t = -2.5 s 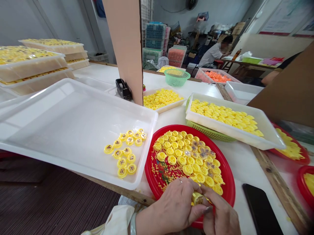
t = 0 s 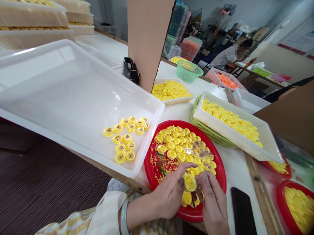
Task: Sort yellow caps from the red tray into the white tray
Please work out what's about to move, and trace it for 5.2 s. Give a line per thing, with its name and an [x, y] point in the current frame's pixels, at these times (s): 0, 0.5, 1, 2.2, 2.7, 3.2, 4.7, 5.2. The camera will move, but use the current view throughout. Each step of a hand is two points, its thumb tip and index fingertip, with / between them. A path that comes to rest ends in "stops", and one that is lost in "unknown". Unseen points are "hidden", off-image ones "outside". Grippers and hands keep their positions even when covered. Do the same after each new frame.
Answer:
yellow plastic cap: [190, 183] [194, 189] [194, 193] [188, 181] [130, 133] [116, 116] [127, 123] [127, 123]
left hand: [185, 178]/[197, 167] [201, 207]/[198, 167] [219, 231]/[200, 175] [190, 168]/[195, 173] [137, 126]/[134, 127] [123, 115]/[121, 114] [170, 157]/[170, 150] [187, 171]/[187, 162]
right hand: [201, 185]/[200, 176] [203, 181]/[197, 186] unknown

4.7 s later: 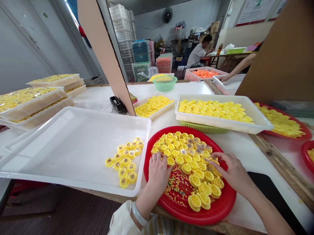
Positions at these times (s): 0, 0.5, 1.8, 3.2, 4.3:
yellow plastic cap: hidden hidden [184, 180] [184, 179] [177, 176]
left hand: [169, 165]/[167, 158] [189, 172]/[186, 163] [184, 186]/[182, 176] [191, 183]/[186, 176] [180, 178]/[184, 175]
right hand: [211, 161]/[212, 156] [217, 167]/[214, 159] [208, 186]/[206, 176] [190, 189]/[189, 173] [197, 189]/[196, 169]

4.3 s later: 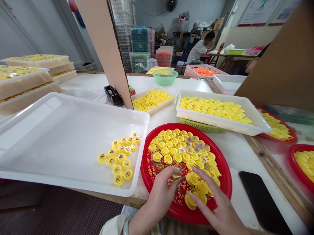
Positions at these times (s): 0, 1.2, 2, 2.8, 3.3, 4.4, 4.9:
yellow plastic cap: [176, 176] [91, 172] [103, 176] stops
yellow plastic cap: hidden hidden hidden [187, 180] [172, 173] [178, 168] [174, 170]
left hand: [180, 178]/[183, 175] [98, 167]/[92, 167] [192, 187]/[192, 174] [187, 185]/[187, 175] [178, 177]/[175, 170] [182, 172]/[188, 169] [179, 175]/[178, 165]
right hand: [196, 189]/[197, 169] [205, 154]/[205, 153] [227, 173]/[218, 167] [213, 179]/[206, 172] [199, 176]/[193, 174] [191, 174]/[188, 167] [196, 170]/[192, 166]

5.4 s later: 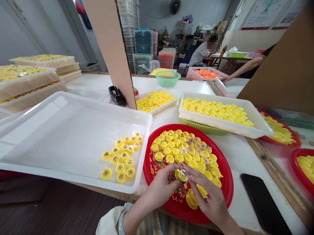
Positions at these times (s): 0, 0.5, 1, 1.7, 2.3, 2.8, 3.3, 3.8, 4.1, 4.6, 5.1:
yellow plastic cap: [182, 175] [176, 168] [166, 162] [164, 165] [168, 169] [173, 174] [172, 170] [173, 168] [173, 169] [184, 178] [198, 183]
small clear printed disc: hidden hidden hidden hidden hidden hidden hidden hidden hidden [215, 170] [199, 182]
left hand: [183, 182]/[186, 171] [178, 175]/[178, 165] [169, 168]/[166, 161] [166, 171]/[164, 163] [169, 175]/[168, 166] [177, 179]/[175, 170] [176, 177]/[174, 168] [179, 173]/[174, 165] [177, 173]/[174, 166] [189, 183]/[185, 174] [204, 190]/[202, 183]
right hand: [192, 185]/[186, 177] [192, 173]/[196, 164] [192, 183]/[195, 176] [172, 180]/[170, 176] [173, 170]/[175, 174] [177, 169]/[176, 174] [220, 156]/[221, 160] [213, 181]/[206, 168] [211, 181]/[204, 169] [221, 176]/[214, 169] [208, 193]/[206, 180]

